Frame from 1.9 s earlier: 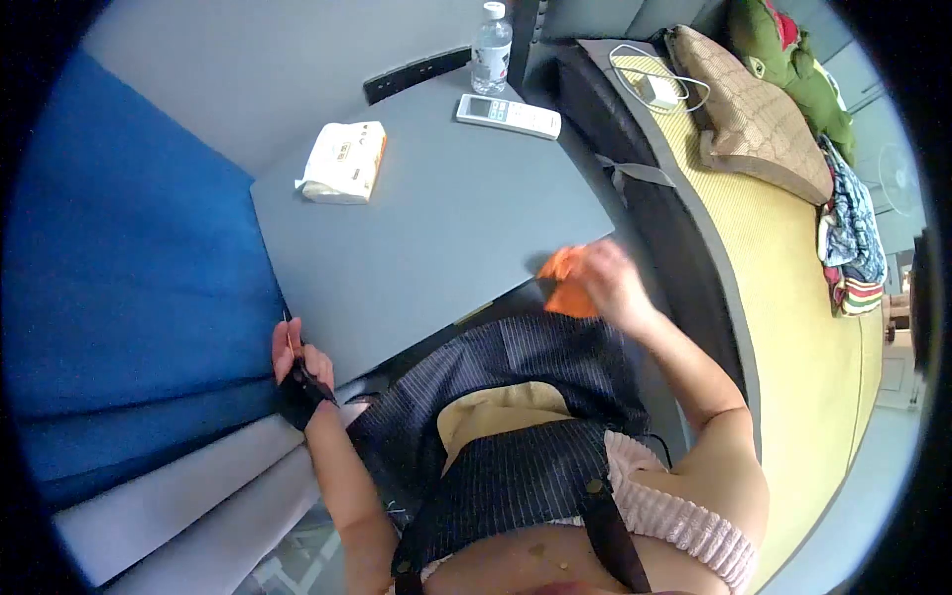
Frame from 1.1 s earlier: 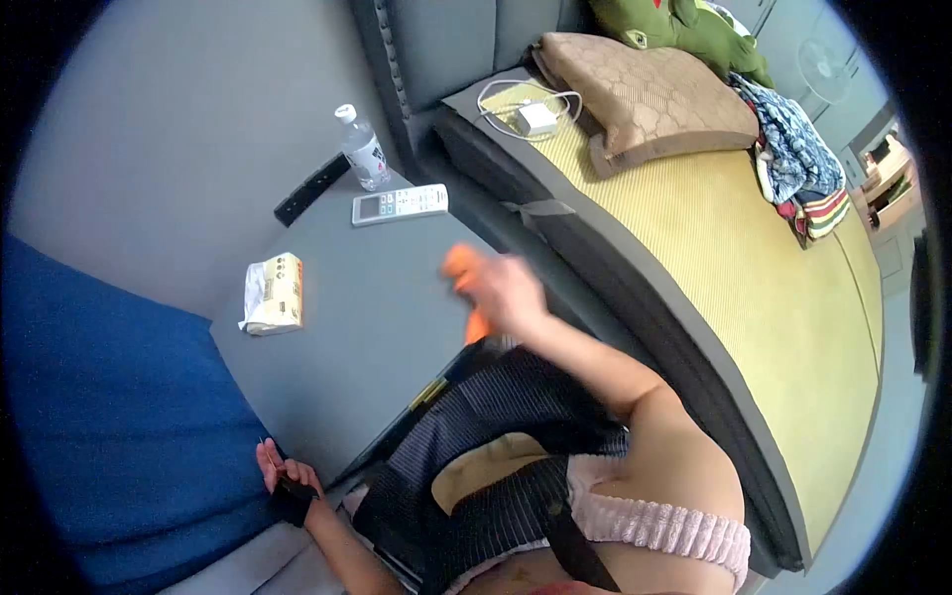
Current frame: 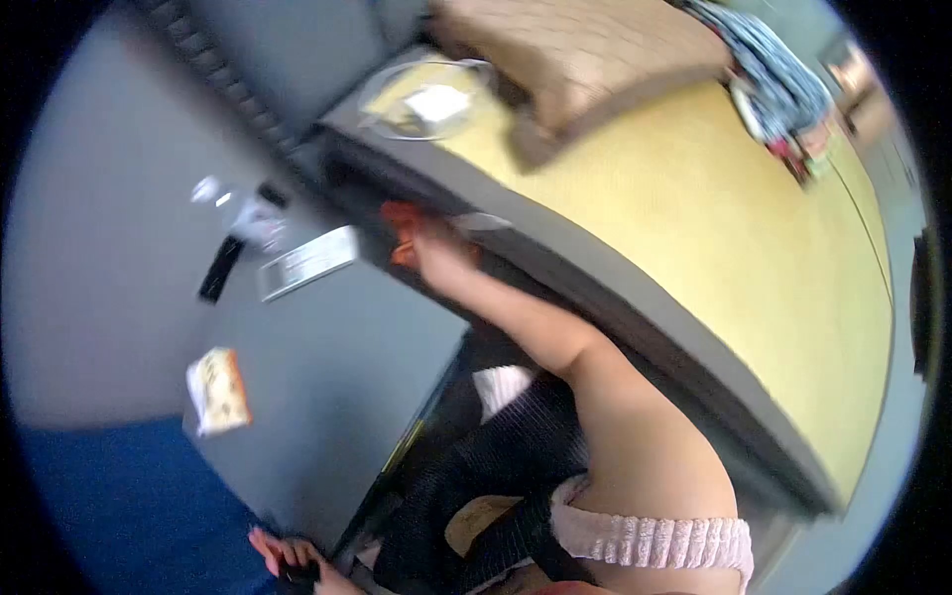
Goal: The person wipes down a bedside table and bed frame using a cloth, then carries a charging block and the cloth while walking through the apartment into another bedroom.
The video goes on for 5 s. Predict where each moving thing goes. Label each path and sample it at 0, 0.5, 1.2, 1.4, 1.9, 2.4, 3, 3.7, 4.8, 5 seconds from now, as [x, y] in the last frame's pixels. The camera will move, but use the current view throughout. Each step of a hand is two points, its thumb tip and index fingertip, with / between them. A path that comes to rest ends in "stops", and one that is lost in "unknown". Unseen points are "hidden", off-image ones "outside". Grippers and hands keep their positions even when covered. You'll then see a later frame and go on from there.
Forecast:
orange cloth: [402, 232] [671, 413] [718, 446] [759, 480] [814, 519] [820, 528] [826, 521] outside hidden hidden
black plastic block: [297, 577] outside [823, 550] [864, 502] [868, 495] [862, 492] [860, 492] hidden hidden hidden
thin small stick: hidden hidden [833, 486] [864, 471] [861, 506] [853, 503] [850, 504] hidden hidden hidden
left hand: [256, 550]/[243, 526] [220, 548]/[230, 587] [829, 502]/[842, 471] [864, 478]/[868, 469] [866, 499]/[859, 508] [858, 497]/[851, 505] [856, 495]/[850, 504] unknown
right hand: [407, 233]/[400, 224] [668, 415]/[670, 398] [707, 434]/[700, 412] [759, 470]/[755, 454] [816, 514]/[812, 512] [820, 516]/[820, 514] [826, 517]/[825, 520] outside unknown

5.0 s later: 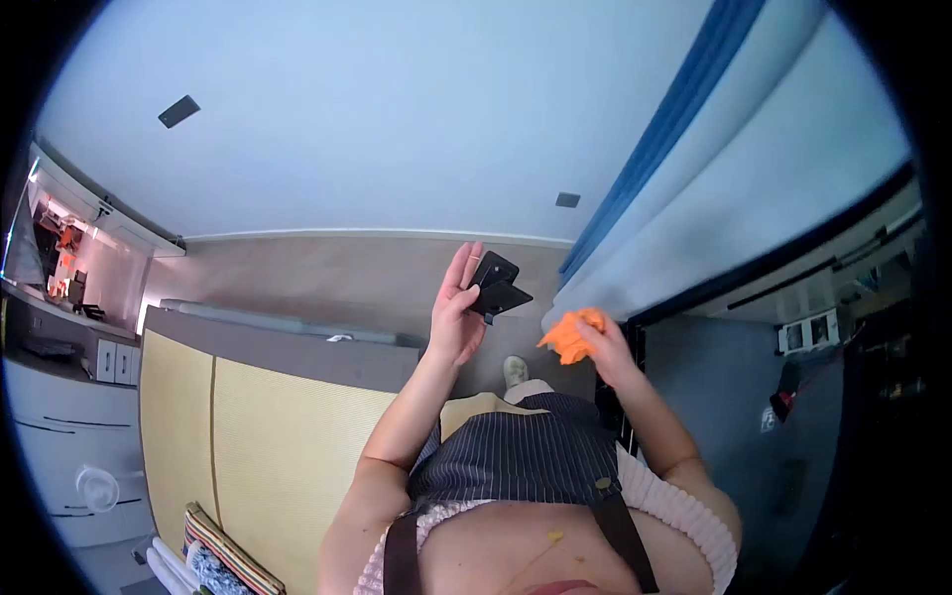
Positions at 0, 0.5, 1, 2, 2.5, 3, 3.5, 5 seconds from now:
orange cloth: [571, 336] [408, 206] [319, 151] [141, 218] [112, 225] [92, 254] [79, 250] [65, 257]
black plastic block: [497, 286] [374, 195] [304, 156] [136, 226] [109, 230] [89, 255] [77, 253] [64, 261]
thin small stick: [476, 257] [349, 185] hidden hidden hidden hidden hidden hidden
left hand: [476, 287]/[470, 245] [361, 200]/[340, 184] [212, 206]/[213, 207] [169, 343]/[170, 344] [108, 300]/[109, 303] [98, 320]/[100, 322] [72, 262]/[72, 262] [63, 299]/[60, 297]
right hand: [581, 324]/[576, 311] [399, 196]/[398, 190] [308, 144]/[311, 146] [136, 218]/[138, 219] [109, 225]/[111, 226] [90, 251]/[91, 252] [78, 250]/[78, 252] [64, 259]/[64, 259]

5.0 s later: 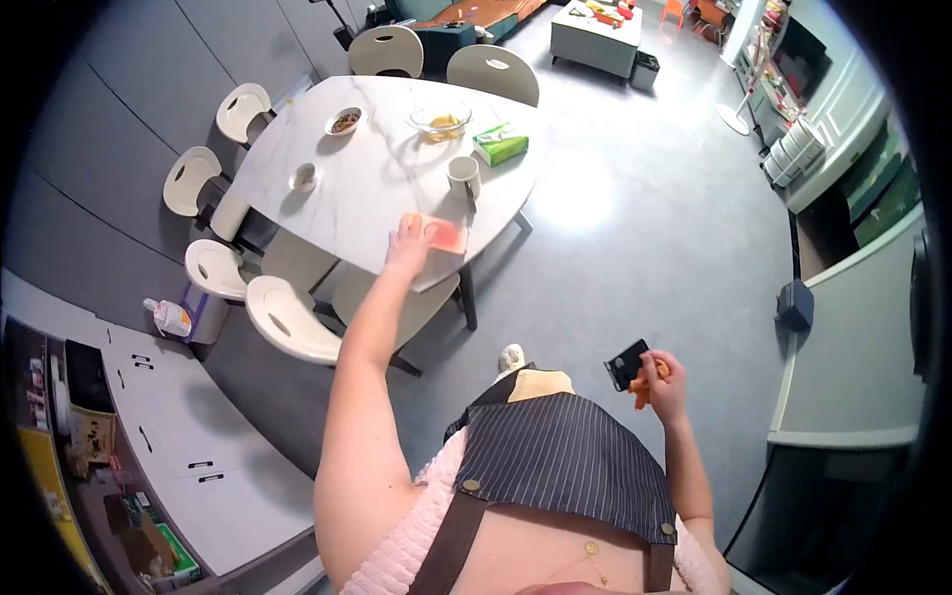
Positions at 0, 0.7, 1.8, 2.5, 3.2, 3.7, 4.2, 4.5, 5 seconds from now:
orange cloth: [647, 384] [657, 249] [644, 236] [649, 243] [648, 246] [644, 236] [667, 205] [692, 174] [738, 133]
black plastic block: [628, 364] [641, 232] [630, 217] [635, 222] [633, 226] [633, 217] [649, 184] [672, 155] [722, 120]
smartphone in pink case: [436, 234] [415, 189] [395, 211] [396, 205] [398, 202] [404, 208] stops
thin small stick: hidden [660, 212] [652, 200] [657, 206] [655, 208] [663, 193] [672, 175] hidden hidden
white phone stand: [463, 238] [451, 257] [491, 348] stops
left hand: [418, 260]/[431, 220] [409, 174]/[404, 188] [391, 229]/[377, 231] [408, 222]/[386, 221] [404, 216]/[381, 220] [396, 210]/[384, 219] [418, 148]/[408, 145] [634, 144]/[637, 134] [720, 106]/[721, 108]
right hand: [645, 358]/[643, 362] [656, 221]/[654, 228] [646, 211]/[645, 216] [652, 216]/[650, 222] [651, 219]/[648, 224] [648, 210]/[646, 218] [667, 186]/[664, 192] [687, 159]/[684, 164] [732, 122]/[729, 126]

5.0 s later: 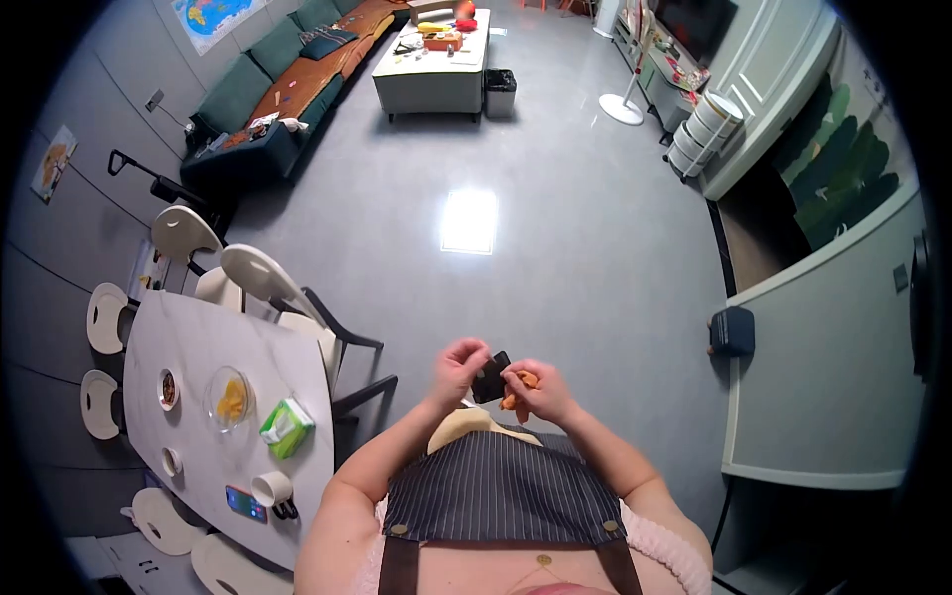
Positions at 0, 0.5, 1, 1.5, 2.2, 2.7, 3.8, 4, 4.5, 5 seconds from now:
orange cloth: [519, 393] [559, 188] [602, 131] [592, 65] [569, 50] [554, 77] [610, 229] [597, 309] [556, 542] outside
black plastic block: [491, 378] [547, 172] [601, 122] [593, 63] [580, 54] [567, 81] [625, 232] [623, 322] [581, 545] outside
left hand: [485, 351]/[488, 353] [395, 156]/[396, 159] [487, 70]/[486, 72] [489, 55]/[489, 57] [512, 42]/[512, 44] [569, 83]/[569, 87] [633, 245]/[630, 254] [640, 331]/[635, 342] [595, 551]/[587, 560] outside
right hand: [508, 378]/[505, 378] [563, 171]/[561, 170] [611, 122]/[612, 122] [600, 62]/[600, 63] [583, 50]/[585, 53] [565, 80]/[567, 83] [624, 229]/[623, 239] [605, 323]/[600, 334] [557, 559]/[559, 558] outside

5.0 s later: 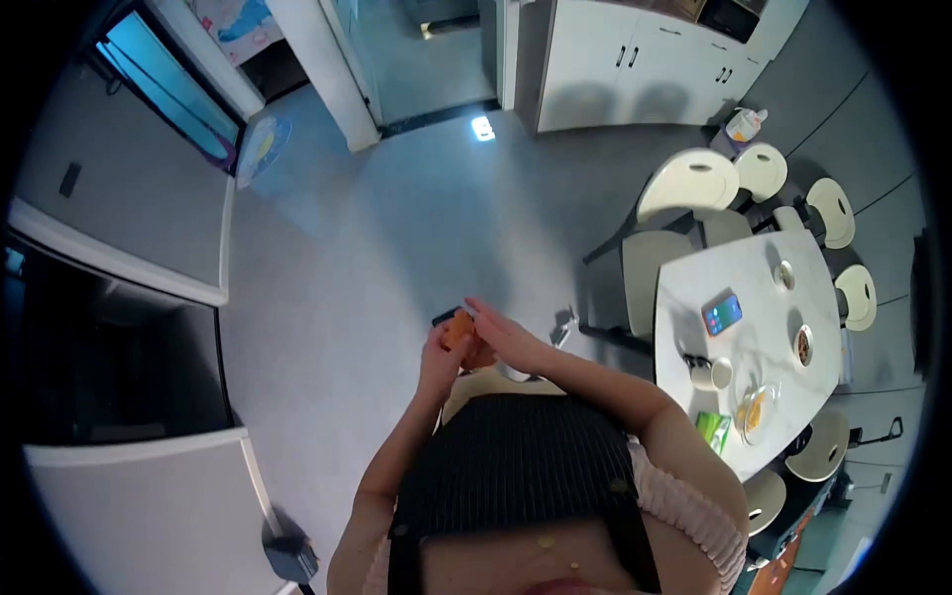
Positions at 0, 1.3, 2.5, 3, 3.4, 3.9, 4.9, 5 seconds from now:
orange cloth: [466, 338] [489, 160] [473, 90] [398, 43] [391, 12] outside outside outside
black plastic block: [446, 318] hidden hidden hidden hidden hidden outside outside
smartphone in pink case: [721, 314] [722, 314] [719, 323] [628, 158] [549, 72] [479, 16] outside outside
left hand: [469, 336]/[460, 321] [475, 146]/[481, 148] [460, 79]/[468, 83] [391, 39]/[396, 39] [385, 9]/[390, 10] outside outside outside
right hand: [477, 318]/[469, 301] [710, 262]/[726, 257] [699, 283]/[728, 295] [563, 111]/[586, 112] [506, 64]/[522, 67] [467, 4]/[477, 4] outside outside

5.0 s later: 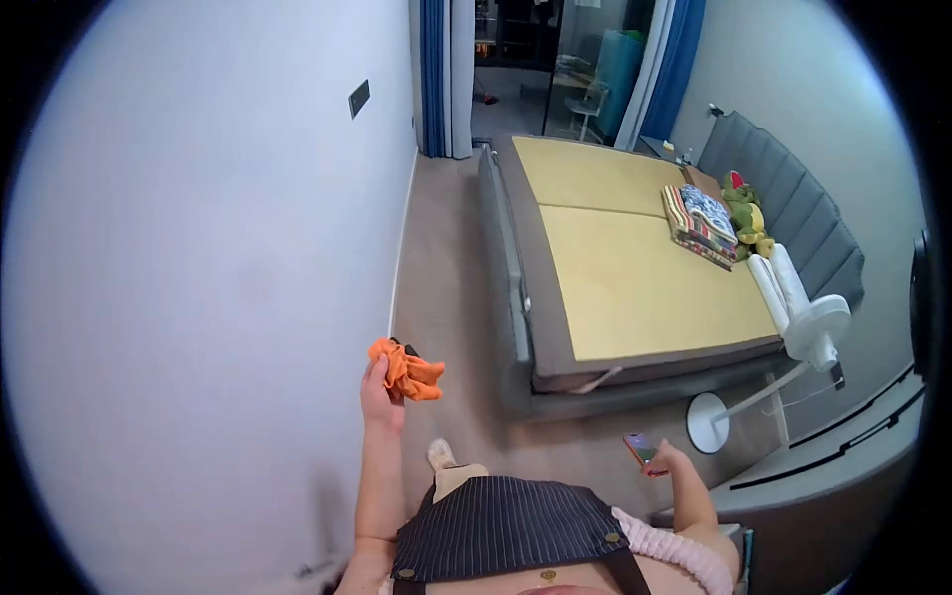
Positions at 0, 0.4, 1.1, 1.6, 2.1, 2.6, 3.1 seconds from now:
orange cloth: [408, 372] [401, 219] [403, 135] [430, 88] [446, 74] [470, 60] [502, 53]
black plastic block: [406, 350] [405, 206] [407, 131] [434, 85] [450, 73] [474, 60] [505, 51]
smartphone in pink case: [643, 449] [593, 310] [523, 172] [511, 166] [517, 129] [510, 111] hidden
left hand: [379, 357]/[393, 349] [386, 204]/[396, 204] [392, 128]/[399, 129] [424, 82]/[429, 84] [442, 70]/[445, 72] [469, 57]/[472, 60] [501, 49]/[503, 51]
right hand: [649, 469]/[660, 459] [576, 413]/[585, 419] [524, 176]/[539, 173] [508, 166]/[512, 167] [513, 128]/[520, 133] [507, 111]/[507, 111] [518, 98]/[519, 98]

